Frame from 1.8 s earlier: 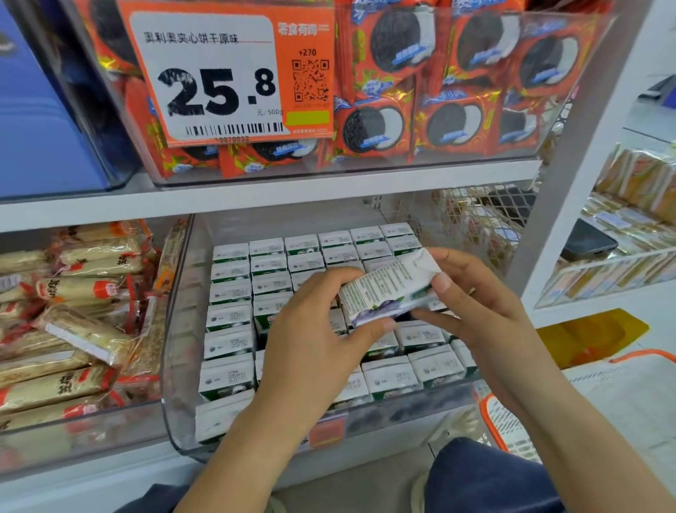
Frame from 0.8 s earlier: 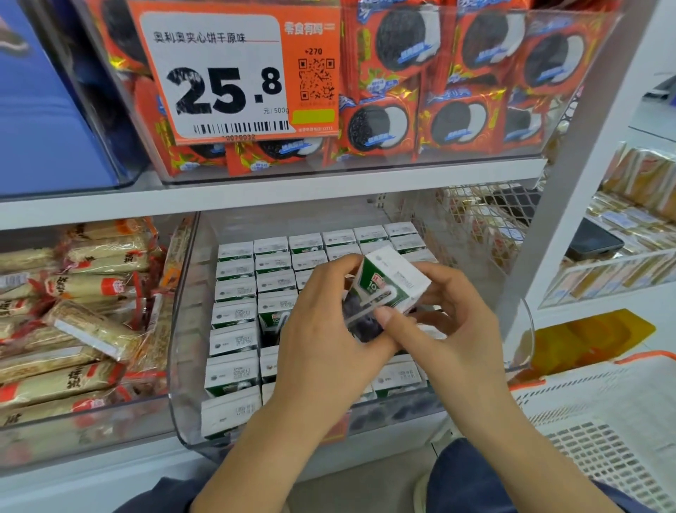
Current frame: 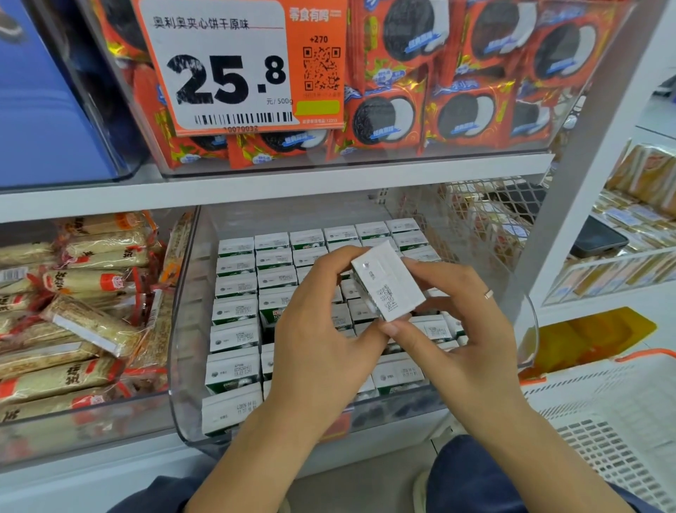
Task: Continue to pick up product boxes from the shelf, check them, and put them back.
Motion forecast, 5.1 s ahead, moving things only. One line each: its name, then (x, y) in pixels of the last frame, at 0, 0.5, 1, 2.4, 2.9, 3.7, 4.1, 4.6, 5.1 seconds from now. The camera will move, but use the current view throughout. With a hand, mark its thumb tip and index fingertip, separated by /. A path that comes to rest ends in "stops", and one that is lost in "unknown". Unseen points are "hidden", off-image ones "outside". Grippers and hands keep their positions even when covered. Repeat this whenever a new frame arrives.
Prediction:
white and green grape juice carton: (387, 281) (370, 277) (377, 284) (405, 279) (407, 282) (411, 300) (407, 303) (407, 303) hidden
left hand: (398, 313)/(376, 247) (375, 277)/(363, 255) (378, 286)/(385, 257) (386, 280)/(386, 269) (427, 279)/(408, 245) (424, 300)/(417, 290) (399, 284)/(391, 265) (412, 265)/(398, 245) (392, 268)/(392, 257)
right hand: (389, 312)/(406, 251) (376, 319)/(396, 266) (392, 317)/(399, 270) (469, 259)/(476, 247) (505, 283)/(501, 273) (504, 277)/(501, 277) (506, 277)/(501, 270) (506, 276)/(501, 266) (410, 316)/(436, 258)

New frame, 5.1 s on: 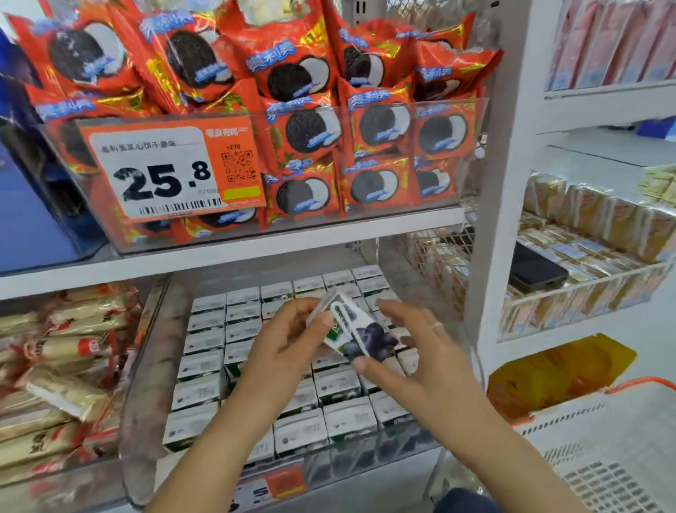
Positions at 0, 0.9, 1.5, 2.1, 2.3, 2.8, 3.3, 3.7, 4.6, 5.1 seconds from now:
white and green grape juice carton: (354, 330) (332, 336) (337, 340) (324, 339) (309, 348) (297, 339) (295, 326) (323, 350) (340, 330) (317, 345)
left hand: (332, 317)/(338, 306) (301, 325)/(314, 312) (310, 331)/(321, 313) (325, 348)/(334, 331) (328, 345)/(329, 322) (299, 323)/(318, 321) (333, 343)/(305, 297) (349, 373)/(336, 306) (334, 365)/(312, 305) (353, 368)/(335, 308)
right hand: (352, 361)/(370, 305) (318, 379)/(328, 302) (326, 380)/(338, 309) (311, 368)/(323, 334) (313, 366)/(306, 332) (295, 393)/(304, 326) (325, 359)/(319, 307) (326, 345)/(327, 330) (375, 342)/(353, 293) (320, 347)/(319, 322)

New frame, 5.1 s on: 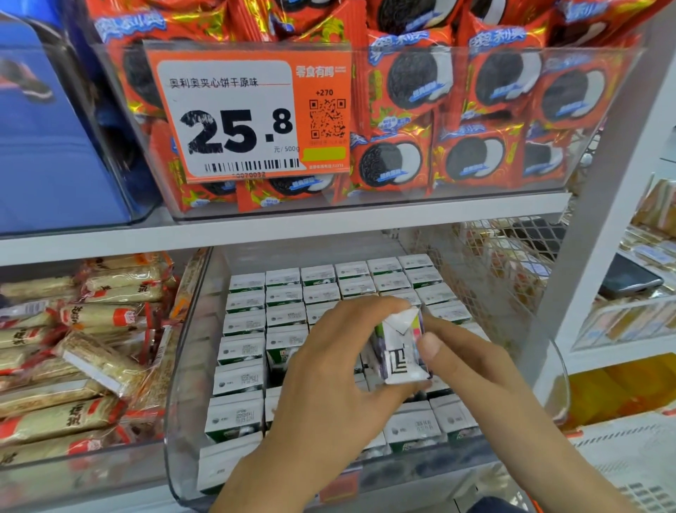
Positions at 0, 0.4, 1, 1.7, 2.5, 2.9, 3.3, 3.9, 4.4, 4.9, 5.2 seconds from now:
white and green grape juice carton: (397, 345) (393, 339) (389, 335) (414, 330) (426, 306) (420, 321) (419, 324) (419, 324) hidden hidden hidden
white and green grape juice carton: (402, 296) (402, 296) (402, 296) (402, 296) (402, 296) (402, 296) (399, 298) (416, 275) (433, 320) (402, 329) (401, 332)
left hand: (430, 373)/(414, 302) (406, 363)/(400, 289) (421, 381)/(393, 301) (388, 348)/(384, 312) (421, 310)/(427, 283) (414, 321)/(412, 307) (396, 305)/(386, 290) (400, 252)/(394, 256) (402, 303)/(412, 300) (384, 337)/(377, 307) (372, 306)/(364, 288)
right hand: (403, 347)/(392, 316) (410, 355)/(401, 298) (432, 334)/(415, 291) (450, 337)/(452, 308) (514, 312)/(519, 297) (511, 316)/(518, 300) (510, 315)/(517, 302) (531, 307)/(527, 284) (421, 366)/(440, 294) (395, 373)/(406, 294) (387, 373)/(408, 284)

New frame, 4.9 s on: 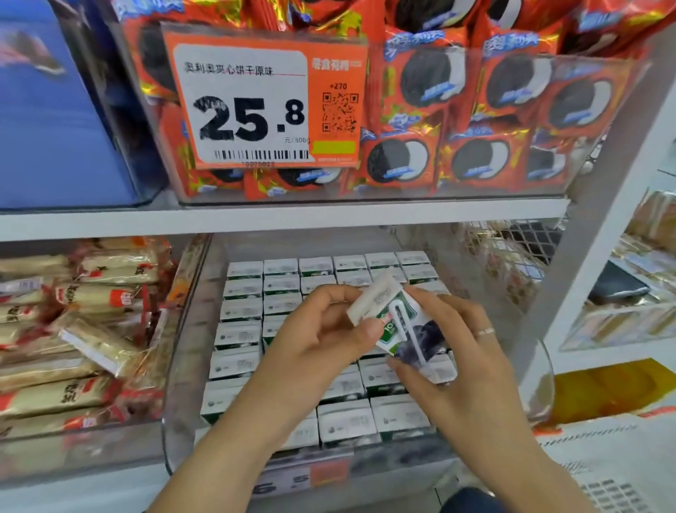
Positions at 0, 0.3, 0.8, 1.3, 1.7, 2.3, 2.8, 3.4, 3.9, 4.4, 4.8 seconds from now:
white and green grape juice carton: (399, 324) (398, 326) (405, 317) (407, 312) (408, 312) (412, 310) (425, 345) (411, 356) (435, 336) (415, 313) (412, 313)
left hand: (382, 330)/(376, 301) (373, 299)/(364, 281) (344, 294)/(370, 279) (354, 298)/(376, 287) (378, 304)/(368, 281) (377, 323)/(376, 285) (432, 403)/(403, 317) (390, 384)/(410, 320) (423, 386)/(411, 314) (381, 321)/(385, 315) (377, 310)/(382, 311)
right hand: (389, 365)/(405, 289) (383, 365)/(407, 280) (406, 355)/(435, 288) (407, 360)/(441, 283) (431, 344)/(428, 307) (431, 330)/(455, 276) (420, 379)/(474, 271) (410, 384)/(439, 288) (468, 316)/(465, 287) (475, 307)/(447, 324) (468, 316)/(441, 325)

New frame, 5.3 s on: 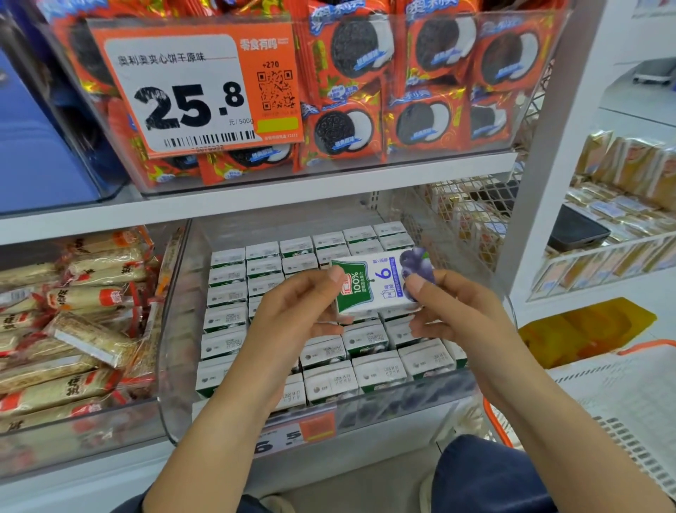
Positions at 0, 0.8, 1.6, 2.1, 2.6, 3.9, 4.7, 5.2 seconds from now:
white and green grape juice carton: (380, 281) (368, 294) (371, 248) (373, 265) (368, 269) hidden hidden hidden
white and green grape juice carton: (365, 246) (365, 246) (365, 246) (365, 246) (363, 250) (373, 283) (368, 295) (378, 295)
left hand: (340, 273)/(357, 277) (320, 267)/(337, 281) (363, 245)/(356, 231) (374, 263)/(369, 251) (367, 255)/(355, 240) (371, 280)/(359, 261) (346, 287)/(347, 258) (350, 297)/(356, 263)
right hand: (416, 282)/(400, 274) (396, 316)/(394, 277) (389, 314)/(393, 282) (392, 315)/(394, 284) (393, 312)/(394, 286) (361, 321)/(383, 260) (352, 322)/(380, 246) (369, 310)/(379, 255)

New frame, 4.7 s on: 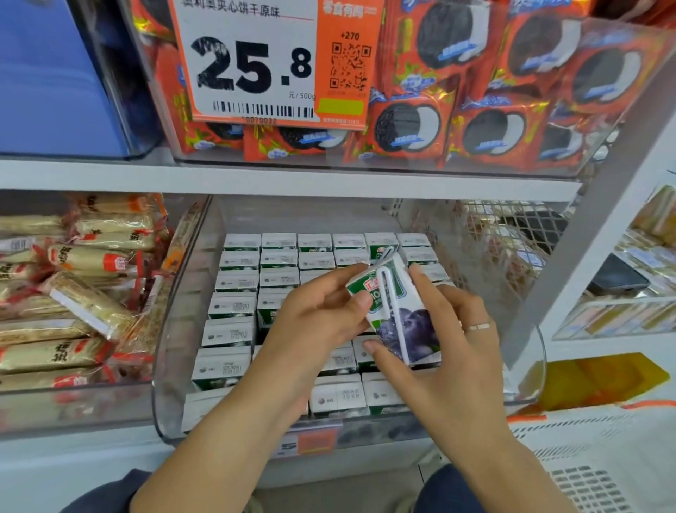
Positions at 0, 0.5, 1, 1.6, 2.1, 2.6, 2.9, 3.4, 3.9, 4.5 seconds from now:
white and green grape juice carton: (395, 310) (405, 311) (394, 300) (414, 285) (393, 304) (398, 314) (387, 305) (417, 290) (413, 303) (408, 300)
left hand: (372, 297)/(377, 266) (373, 307)/(384, 273) (367, 315)/(386, 284) (383, 293)/(391, 274) (372, 268)/(377, 269) (399, 301)/(390, 266) (399, 291)/(375, 263) (369, 284)/(375, 276) (382, 297)/(392, 291) (365, 285)/(376, 272)
right hand: (373, 336)/(417, 259) (394, 326)/(414, 268) (411, 337)/(412, 288) (428, 318)/(459, 281) (412, 323)/(390, 305) (409, 331)/(389, 325) (388, 336)/(383, 308) (449, 311)/(411, 309) (447, 324)/(434, 308) (411, 327)/(423, 287)

